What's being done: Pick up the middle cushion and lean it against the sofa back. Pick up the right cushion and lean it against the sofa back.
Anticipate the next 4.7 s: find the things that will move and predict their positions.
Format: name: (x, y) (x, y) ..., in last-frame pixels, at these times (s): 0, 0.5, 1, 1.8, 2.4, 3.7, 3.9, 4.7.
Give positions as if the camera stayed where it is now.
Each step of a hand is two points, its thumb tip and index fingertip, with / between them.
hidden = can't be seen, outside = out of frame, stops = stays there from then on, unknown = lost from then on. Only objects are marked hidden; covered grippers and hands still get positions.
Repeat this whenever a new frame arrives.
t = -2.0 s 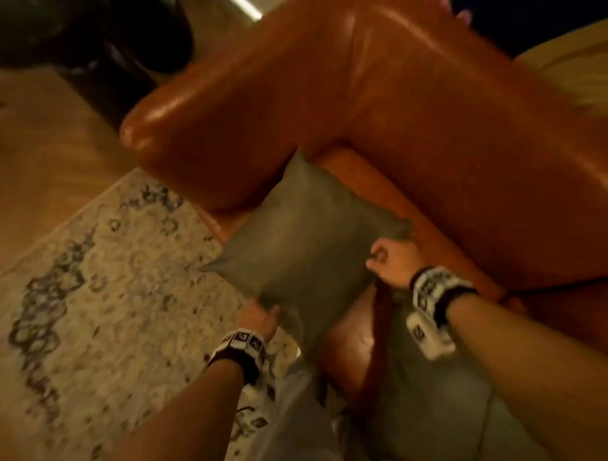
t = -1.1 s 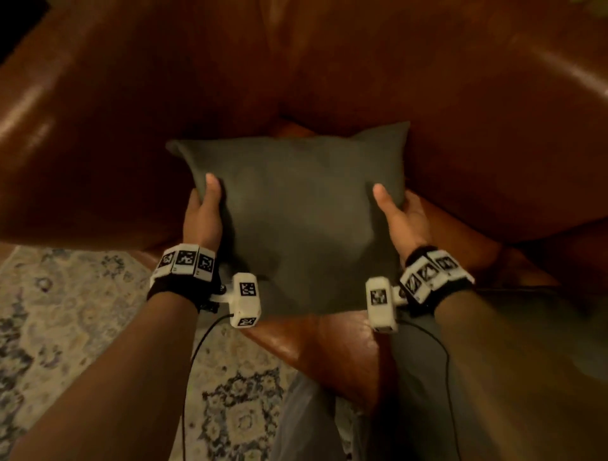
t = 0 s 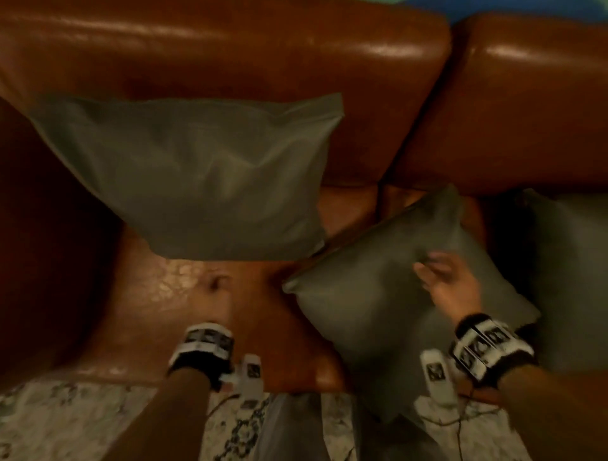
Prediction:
gray-green square cushion: (404, 297) (401, 300) (414, 306) (440, 231) (423, 184) stops
gray-green square cushion: (572, 276) (572, 276) (572, 276) (572, 276) (572, 276) (567, 287) (546, 286) (543, 306)
left hand: (226, 280)/(230, 274) (369, 327)/(346, 312) (388, 277)/(359, 261) (387, 223)/(372, 220) (370, 173)/(350, 173) outside (607, 254)/(573, 222) (571, 338)/(543, 340)
right hand: (414, 270)/(426, 261) (495, 294)/(505, 289) (502, 354)/(502, 357) (593, 227)/(592, 227) (537, 194)/(554, 193) outside outside outside

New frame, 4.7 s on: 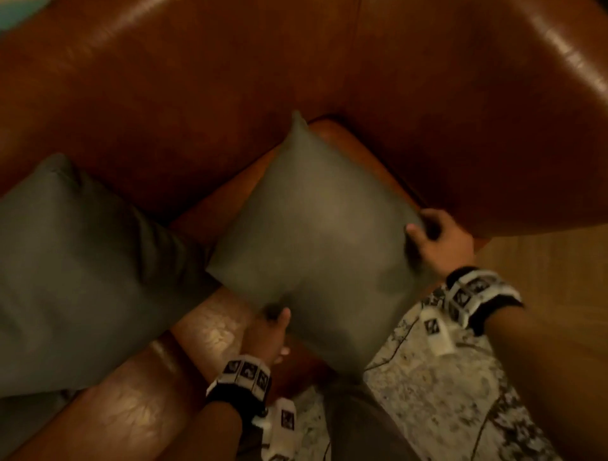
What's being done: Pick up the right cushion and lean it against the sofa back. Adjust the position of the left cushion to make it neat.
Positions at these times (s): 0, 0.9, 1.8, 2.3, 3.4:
gray-green square cushion: (24, 418) (24, 418) (24, 418) (24, 418) outside
gray-green square cushion: (323, 245) (329, 248) (290, 144) stops
left hand: (288, 306)/(284, 317) (237, 223)/(235, 243) (167, 280)/(169, 277) outside outside
right hand: (409, 225)/(423, 215) (383, 180)/(406, 177) (311, 195)/(313, 192) (58, 416)/(35, 429) outside

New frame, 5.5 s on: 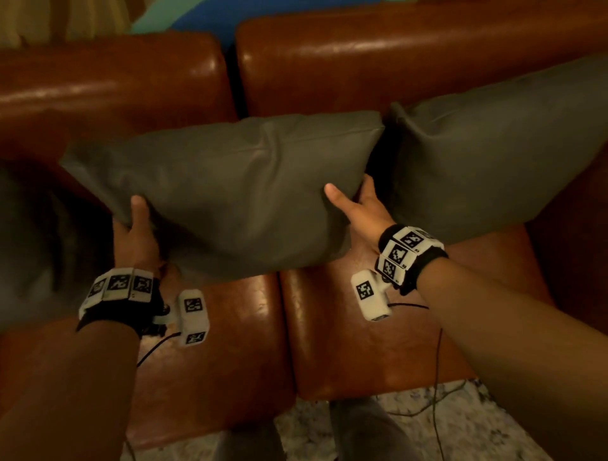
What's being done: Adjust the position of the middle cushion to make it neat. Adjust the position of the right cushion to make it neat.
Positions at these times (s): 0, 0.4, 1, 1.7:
gray-green square cushion: (242, 195) (223, 202) stops
gray-green square cushion: (494, 152) (494, 152) (531, 146) (523, 146)
left hand: (127, 190)/(122, 197) (343, 259)/(350, 265) (460, 140)/(452, 153) (441, 148)/(426, 150)
right hand: (324, 186)/(349, 169) (515, 187)/(516, 200) outside outside

